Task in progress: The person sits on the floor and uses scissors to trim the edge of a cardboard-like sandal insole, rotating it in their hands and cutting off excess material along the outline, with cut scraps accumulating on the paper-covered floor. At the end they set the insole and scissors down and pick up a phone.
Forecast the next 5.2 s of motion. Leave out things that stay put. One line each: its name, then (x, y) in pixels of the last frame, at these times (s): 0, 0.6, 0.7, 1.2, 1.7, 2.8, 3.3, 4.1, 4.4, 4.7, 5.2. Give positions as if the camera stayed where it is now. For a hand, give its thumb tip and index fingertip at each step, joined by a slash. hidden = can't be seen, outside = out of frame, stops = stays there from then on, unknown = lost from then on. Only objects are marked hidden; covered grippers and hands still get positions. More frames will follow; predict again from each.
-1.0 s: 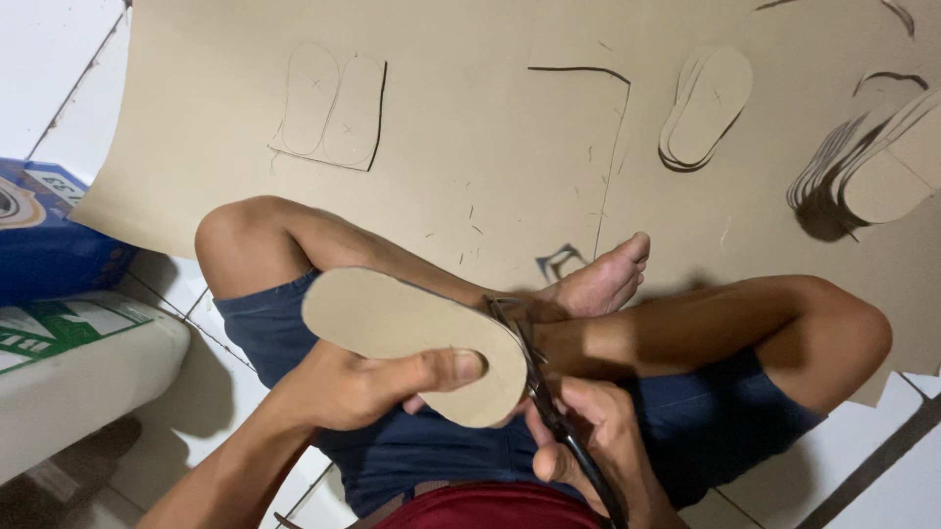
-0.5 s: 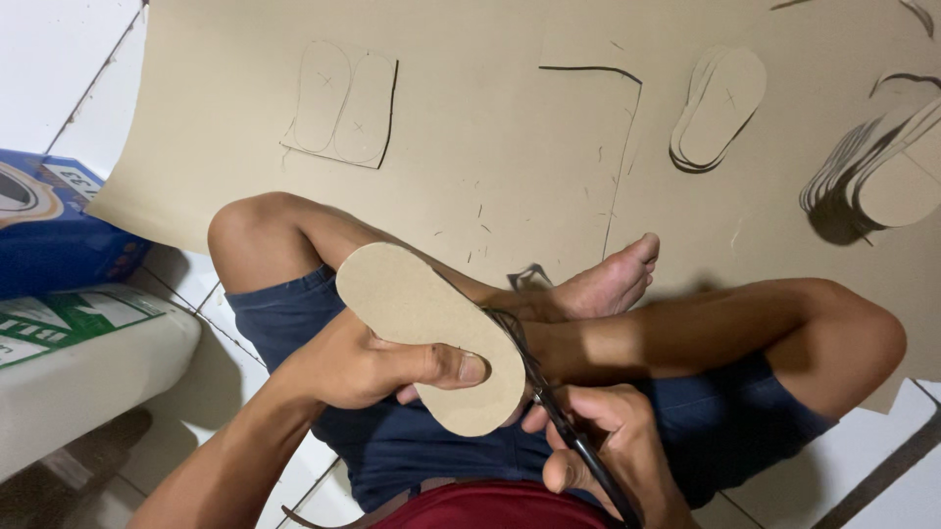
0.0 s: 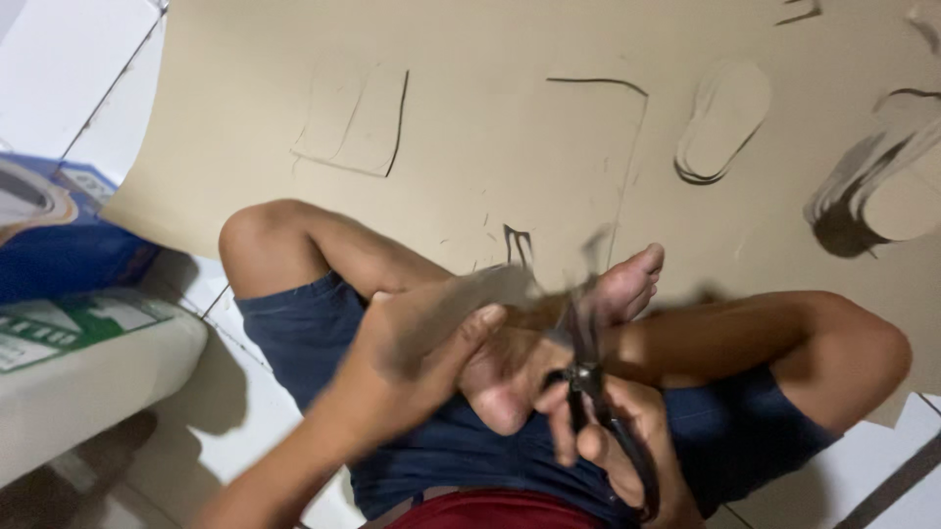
tan and grey sandal insole: (453, 313) (518, 316) (527, 325) (515, 327) (532, 326) (511, 270) (725, 128) stops
black scissors: (585, 379) (587, 360) (592, 377) (584, 371) (617, 344) (668, 344) (726, 374) (670, 331) (596, 211) (478, 179) (422, 216)
thin dark insole offcuts: (516, 244) (516, 244) (516, 244) (516, 244) (516, 244) (516, 244) (582, 207) hidden hidden hidden hidden
left hand: (491, 332)/(497, 290) (494, 308)/(510, 284) (500, 316)/(517, 290) (494, 317)/(509, 303) (506, 317)/(526, 300) (463, 258)/(471, 243) (653, 214)/(658, 207) outside (564, 231)/(553, 195) (368, 368)/(363, 352) outside
right hand: (557, 427)/(548, 401) (552, 379)/(550, 368) (545, 384)/(548, 364) (562, 372)/(556, 379) (565, 366)/(551, 360) (626, 361)/(618, 345) (670, 364)/(652, 354) (639, 322)/(628, 322) (579, 216)/(587, 222) (470, 195)/(491, 176) (398, 228)/(366, 273)

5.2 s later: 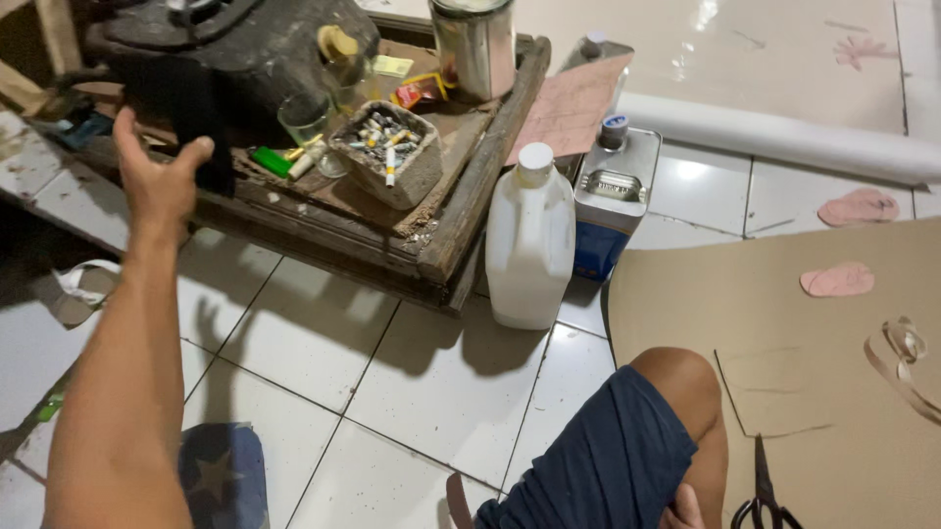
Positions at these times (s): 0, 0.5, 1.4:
black smartphone: (174, 125) (183, 110) (551, 425)
left hand: (213, 123)/(122, 75) (248, 137)/(146, 74) (565, 486)/(529, 393)
right hand: (682, 451)/(625, 432) (691, 471)/(627, 449) (626, 491)/(603, 430)

